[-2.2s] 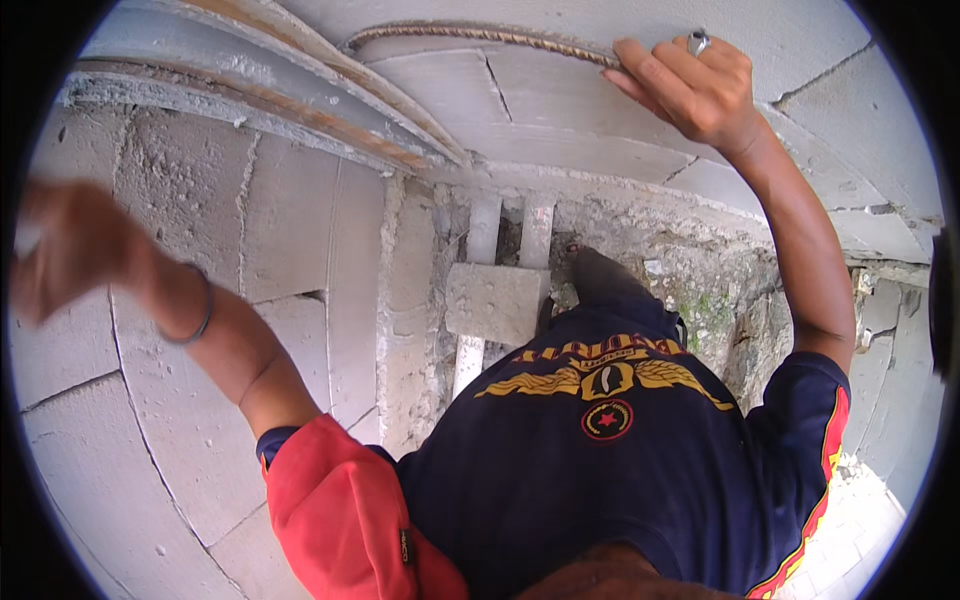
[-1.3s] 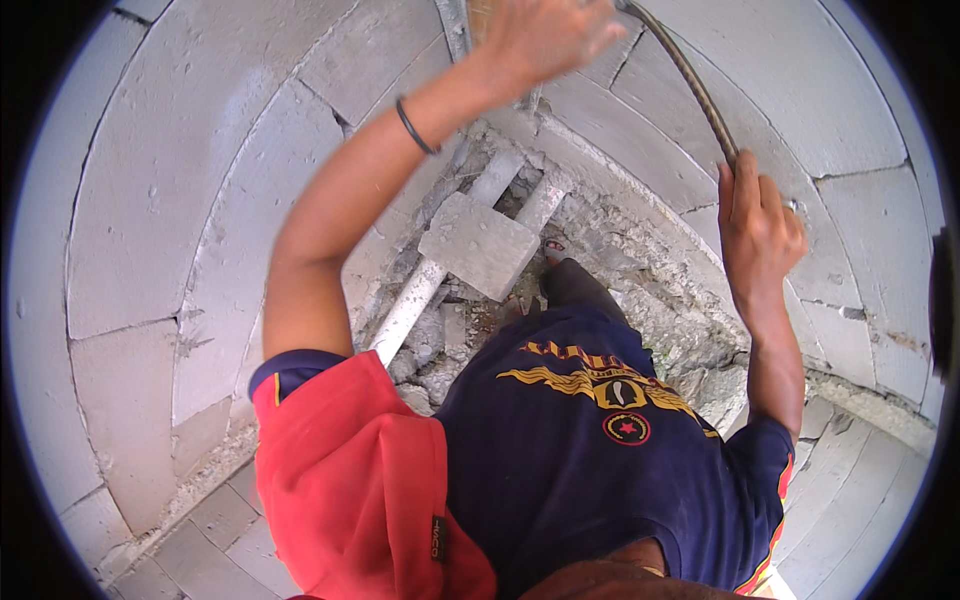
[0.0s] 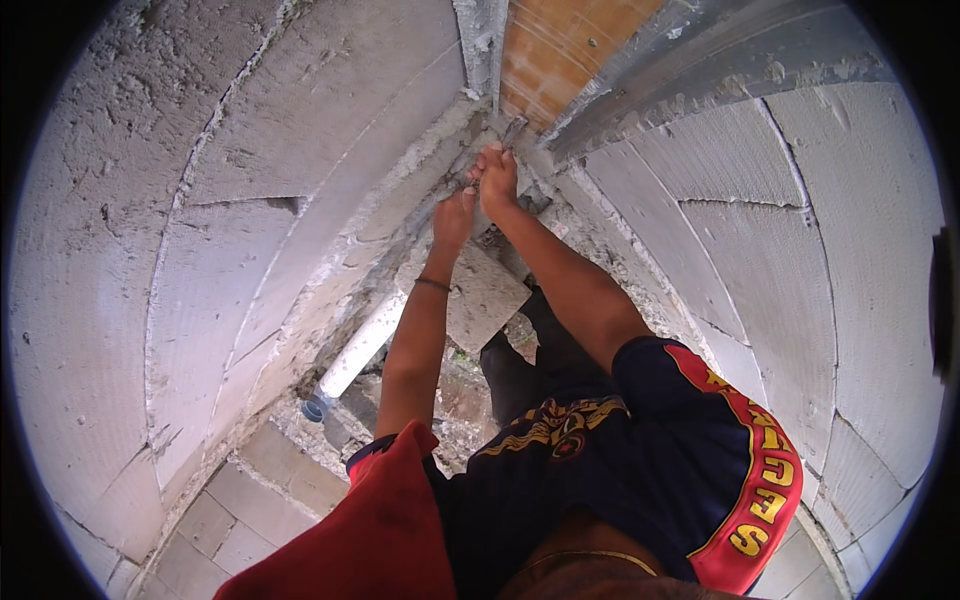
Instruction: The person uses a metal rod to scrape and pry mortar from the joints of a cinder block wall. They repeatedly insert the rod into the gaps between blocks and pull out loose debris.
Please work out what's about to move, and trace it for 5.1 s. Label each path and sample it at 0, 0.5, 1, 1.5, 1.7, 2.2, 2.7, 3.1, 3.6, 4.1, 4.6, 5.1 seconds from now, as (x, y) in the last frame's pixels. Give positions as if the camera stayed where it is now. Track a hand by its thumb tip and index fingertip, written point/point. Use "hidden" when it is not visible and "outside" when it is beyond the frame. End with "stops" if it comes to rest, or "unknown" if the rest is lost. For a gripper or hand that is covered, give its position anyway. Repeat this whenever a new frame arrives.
hooked metal rebar crowbar: (492, 159) (473, 178) (470, 184) (474, 181) (458, 169) (514, 185) (512, 172) (518, 173) (510, 175) (517, 163) (524, 134) (510, 143)
left hand: (470, 188)/(470, 190) (445, 218)/(439, 245) (440, 225)/(425, 252) (429, 242)/(425, 254) (407, 194)/(421, 220) (512, 121)/(537, 139) (523, 128)/(524, 137) (476, 212)/(481, 214) (468, 127)/(478, 127) (475, 95)/(481, 95) (473, 96)/(480, 103) (461, 97)/(468, 105)
right hand: (491, 144)/(486, 155) (491, 151)/(477, 165) (496, 150)/(472, 170) (482, 177)/(449, 201) (484, 143)/(455, 159) (524, 155)/(514, 174) (516, 158)/(505, 181) (518, 185)/(523, 203) (509, 180)/(513, 197) (513, 172)/(521, 190) (542, 225)/(530, 226) (571, 247)/(553, 213)

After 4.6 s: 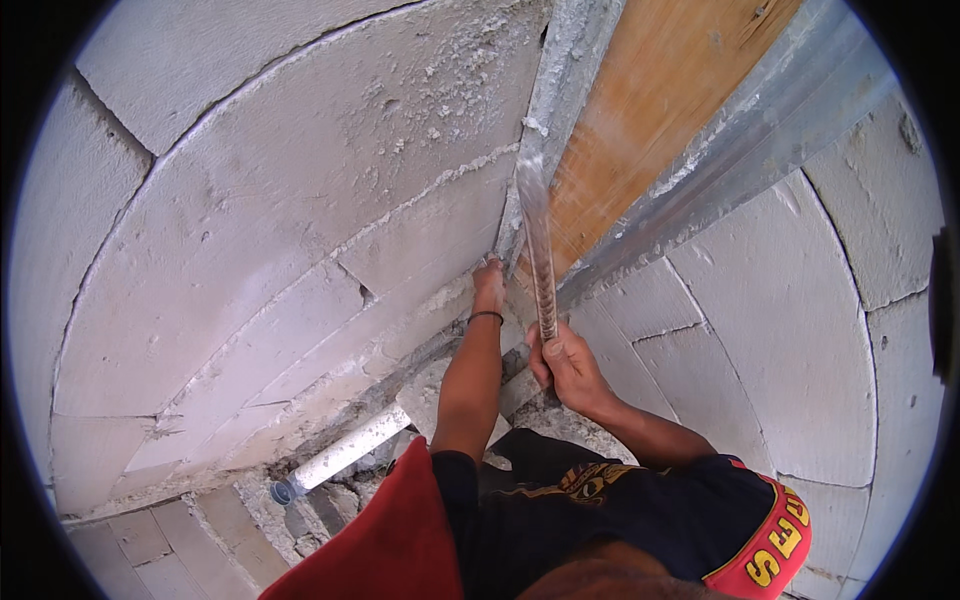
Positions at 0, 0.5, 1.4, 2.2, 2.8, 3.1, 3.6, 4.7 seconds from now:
hooked metal rebar crowbar: (545, 285) (536, 289) (603, 257) (568, 278) (557, 256) (549, 256) (531, 240) (862, 73)
left hand: (498, 256)/(502, 263) (490, 254)/(494, 262) (487, 374)/(491, 370) (522, 183)/(511, 212) (554, 204)/(543, 220) (541, 135)/(515, 146) (539, 136)/(521, 140) (556, 218)/(561, 224)
right hand: (546, 340)/(536, 343) (561, 357)/(552, 337) (618, 302)/(617, 276) (579, 319)/(578, 321) (572, 314)/(569, 307) (549, 314)/(544, 334) (528, 296)/(528, 306) (867, 244)/(851, 223)

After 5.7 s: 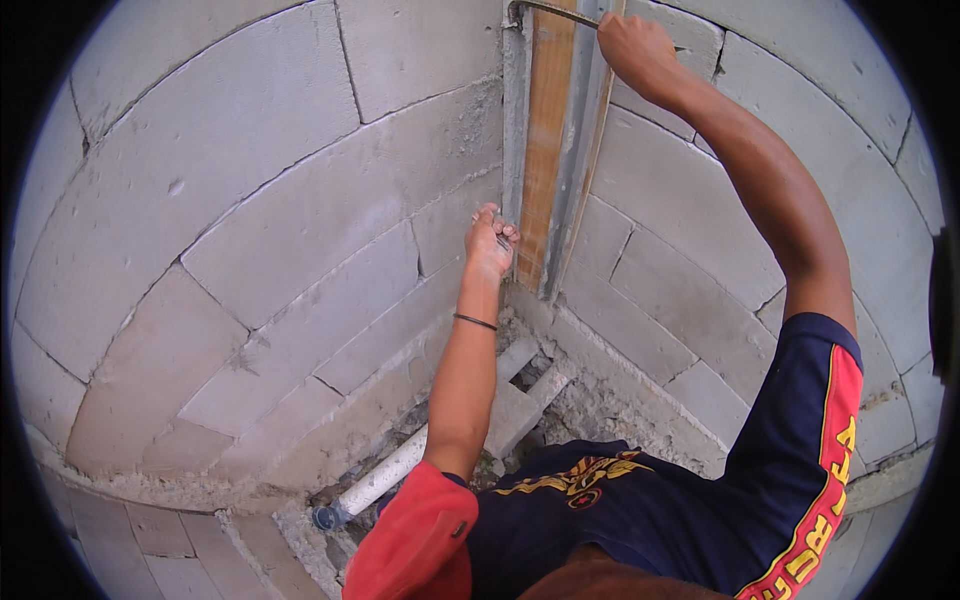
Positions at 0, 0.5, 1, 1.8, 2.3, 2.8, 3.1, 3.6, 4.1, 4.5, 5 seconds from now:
hooked metal rebar crowbar: (573, 16) (581, 2) (577, 3) outside outside hidden hidden hidden hidden hidden hidden
bunch of small nails: (502, 240) (527, 215) (522, 140) (512, 40) (502, 30) (381, 64) (380, 90) (385, 92) stops
left hand: (482, 205)/(493, 209) (507, 176)/(512, 173) (468, 155)/(498, 170) (493, 26)/(502, 33) (490, 20)/(493, 28) (386, 58)/(385, 64) (379, 85)/(377, 89) (383, 88)/(380, 88) stops
right hand: (613, 41)/(615, 36) (609, 43)/(616, 43) (607, 16)/(620, 21) outside outside unknown

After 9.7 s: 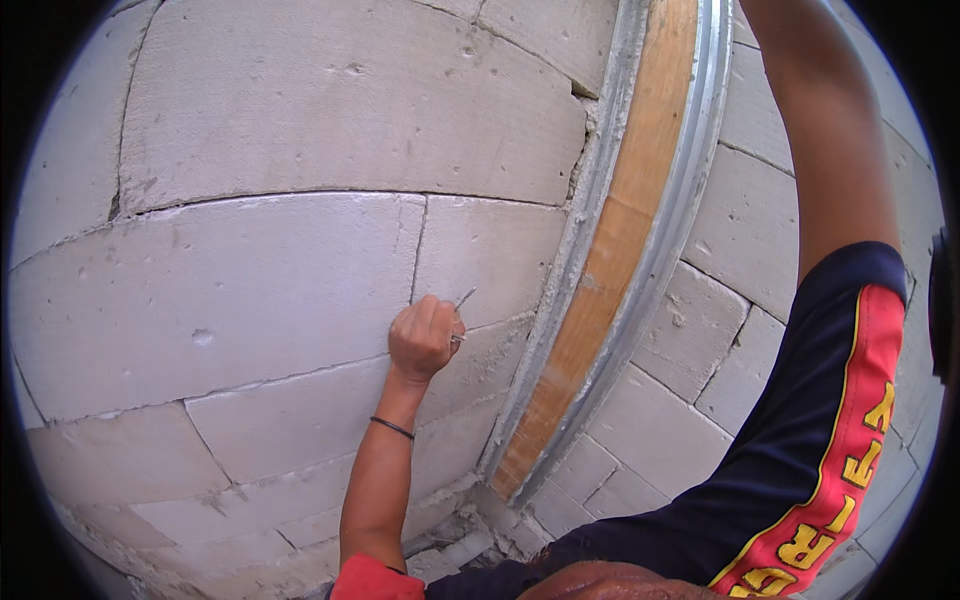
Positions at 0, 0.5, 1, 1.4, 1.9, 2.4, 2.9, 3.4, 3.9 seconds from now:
hooked metal rebar crowbar: hidden hidden (739, 42) (718, 39) (687, 36) (652, 36) (626, 37) (622, 253) (498, 590)
bunch of small nails: (456, 321) (455, 321) (451, 321) (443, 303) (394, 438) (429, 490) (460, 531) (382, 350) (413, 515)
left hand: (452, 317)/(448, 316) (453, 315)/(444, 319) (446, 312)/(442, 313) (445, 298)/(443, 292) (402, 435)/(402, 428) (417, 531)/(424, 541) (461, 517)/(469, 532) (401, 328)/(427, 343) (395, 502)/(417, 511)
right hand: outside outside outside (708, 26)/(708, 26) outside (659, 45)/(660, 57) (620, 59)/(610, 72) (631, 337)/(625, 333) outside

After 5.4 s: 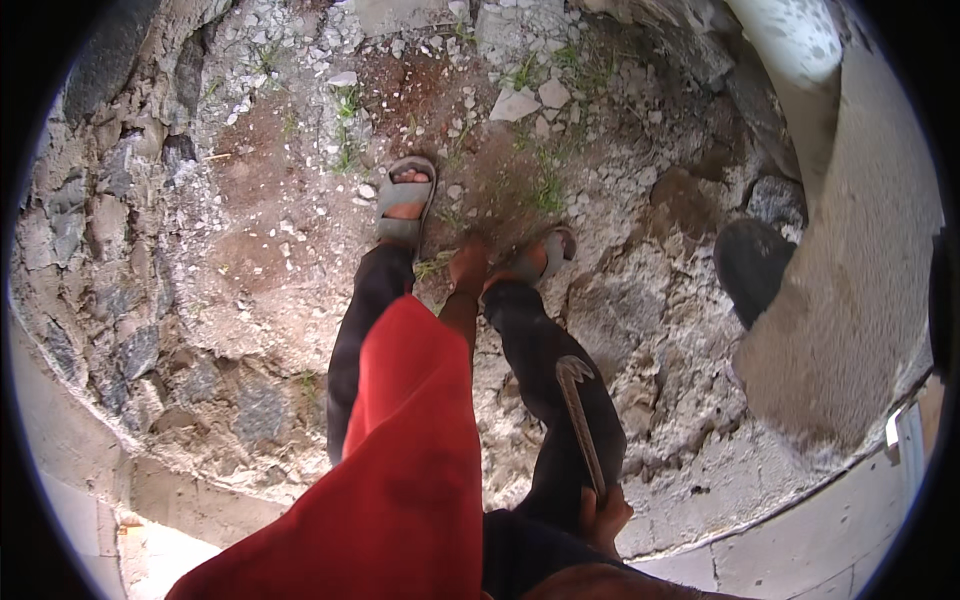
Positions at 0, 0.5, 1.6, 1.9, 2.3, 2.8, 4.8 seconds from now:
hooked metal rebar crowbar: (585, 438) (561, 455) hidden hidden hidden hidden hidden
left hand: (485, 250)/(473, 243) (520, 289)/(517, 269) unknown
right hand: (584, 490)/(600, 495) (567, 501)/(571, 498) unknown

